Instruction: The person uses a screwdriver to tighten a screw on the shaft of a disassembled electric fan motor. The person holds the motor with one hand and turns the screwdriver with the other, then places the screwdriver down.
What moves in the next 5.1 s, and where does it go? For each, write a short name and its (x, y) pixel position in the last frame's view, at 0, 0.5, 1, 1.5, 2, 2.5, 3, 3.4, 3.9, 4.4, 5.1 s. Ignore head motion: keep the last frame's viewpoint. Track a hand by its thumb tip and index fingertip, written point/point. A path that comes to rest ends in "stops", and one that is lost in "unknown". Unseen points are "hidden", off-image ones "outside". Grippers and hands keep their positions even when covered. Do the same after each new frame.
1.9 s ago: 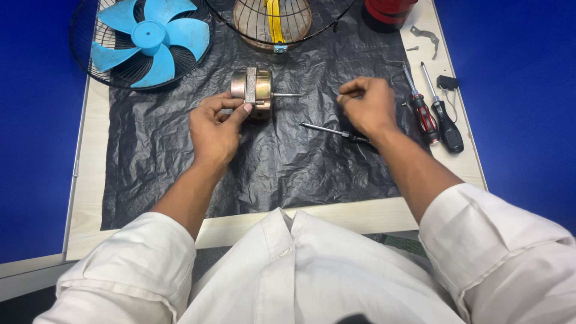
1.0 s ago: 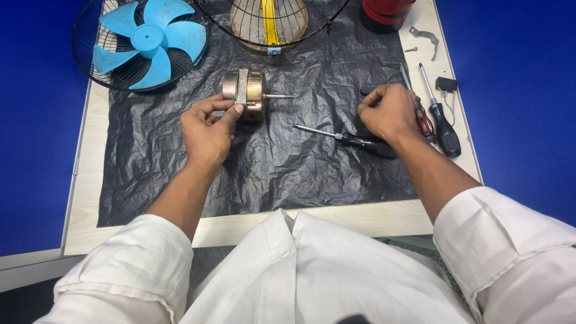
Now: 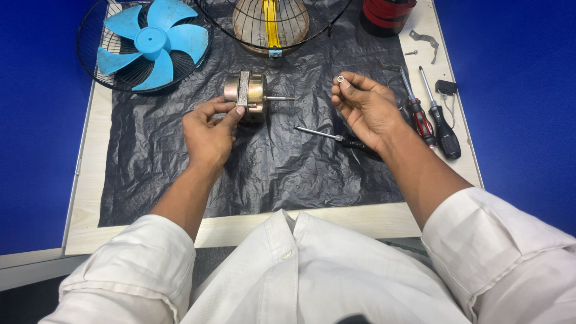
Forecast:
black-handled screwdriver: (347, 140) (347, 140) (347, 140) (347, 140) (347, 140) (347, 140) (346, 139) (341, 138) (329, 121) (320, 122) (320, 113)
small silver nut: (340, 79) (341, 78) (339, 78) (337, 81) (337, 94) (352, 102) (366, 109) (366, 109) hidden hidden hidden
right hand: (343, 83)/(339, 76) (345, 82)/(342, 75) (344, 82)/(341, 75) (342, 84)/(346, 78) (344, 91)/(345, 84) (354, 115)/(348, 106) (368, 157)/(366, 131) (366, 152)/(361, 136) (351, 141)/(349, 123) (342, 142)/(339, 123) (346, 122)/(340, 107)

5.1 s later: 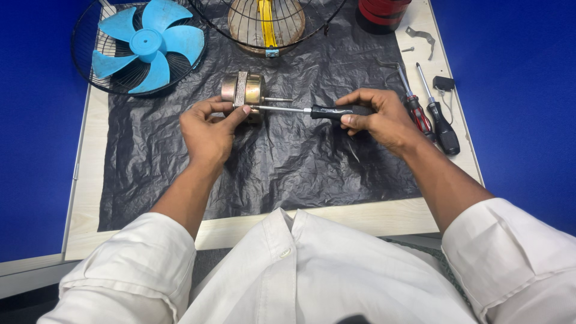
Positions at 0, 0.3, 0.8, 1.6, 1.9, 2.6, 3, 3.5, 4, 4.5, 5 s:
right hand: (343, 120)/(337, 105) (346, 109)/(336, 105) (350, 100)/(342, 106) (349, 96)/(348, 106) (348, 101)/(345, 99) (347, 98)/(346, 106) (347, 97)/(345, 104) (347, 102)/(346, 96) (345, 94)/(345, 104) (344, 98)/(345, 107) (344, 100)/(342, 104)

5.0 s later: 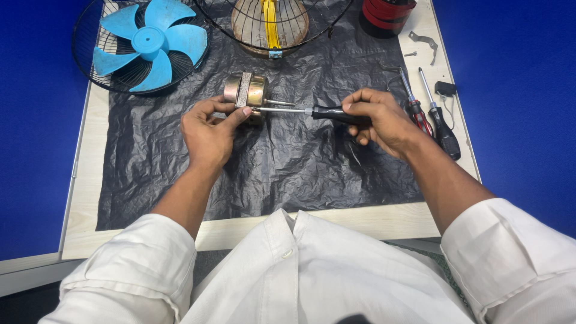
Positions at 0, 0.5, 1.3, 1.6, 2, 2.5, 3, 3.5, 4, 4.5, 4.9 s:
left hand: (246, 111)/(236, 112) (250, 116)/(236, 113) (248, 111)/(236, 108) (252, 112)/(235, 103) (236, 110)/(234, 106) stops
right hand: (346, 104)/(344, 107) (349, 104)/(349, 102) (352, 100)/(344, 107) (350, 104)/(346, 106) (347, 109)/(345, 103) (349, 108)/(347, 101) (350, 101)/(349, 100) (355, 89)/(348, 105) (355, 86)/(354, 98) (355, 88)/(355, 101) (353, 93)/(354, 100)

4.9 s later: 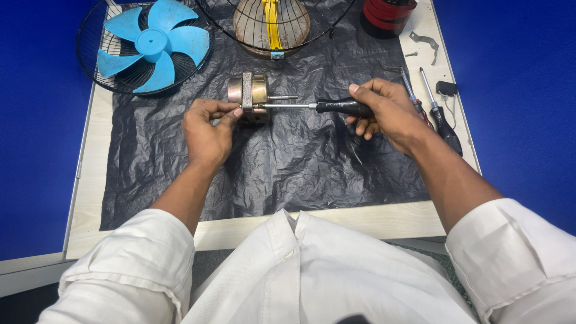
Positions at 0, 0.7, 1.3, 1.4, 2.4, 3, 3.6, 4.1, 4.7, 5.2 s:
right hand: (353, 92)/(354, 99) (354, 106)/(353, 92) (353, 101)/(352, 99) (353, 96)/(354, 99) (353, 92)/(354, 103) (353, 96)/(353, 90) (356, 83)/(357, 95) (352, 95)/(353, 90) (354, 86)/(356, 96) (352, 94)/(351, 92)

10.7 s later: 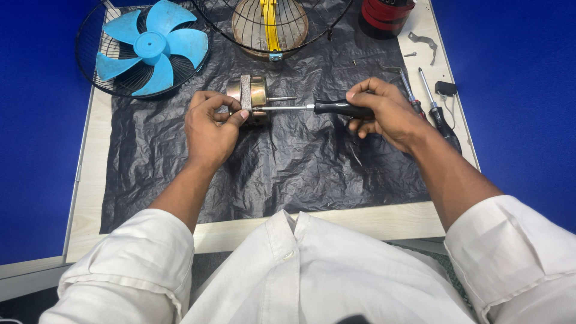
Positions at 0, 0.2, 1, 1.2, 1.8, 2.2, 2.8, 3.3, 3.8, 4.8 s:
right hand: (351, 95)/(351, 97) (352, 89)/(353, 96) (350, 93)/(352, 104) (349, 99)/(348, 98) (349, 97)/(350, 109) (350, 96)/(350, 108) (349, 104)/(349, 99) (353, 87)/(352, 102) (354, 98)/(351, 94) (352, 89)/(353, 108)

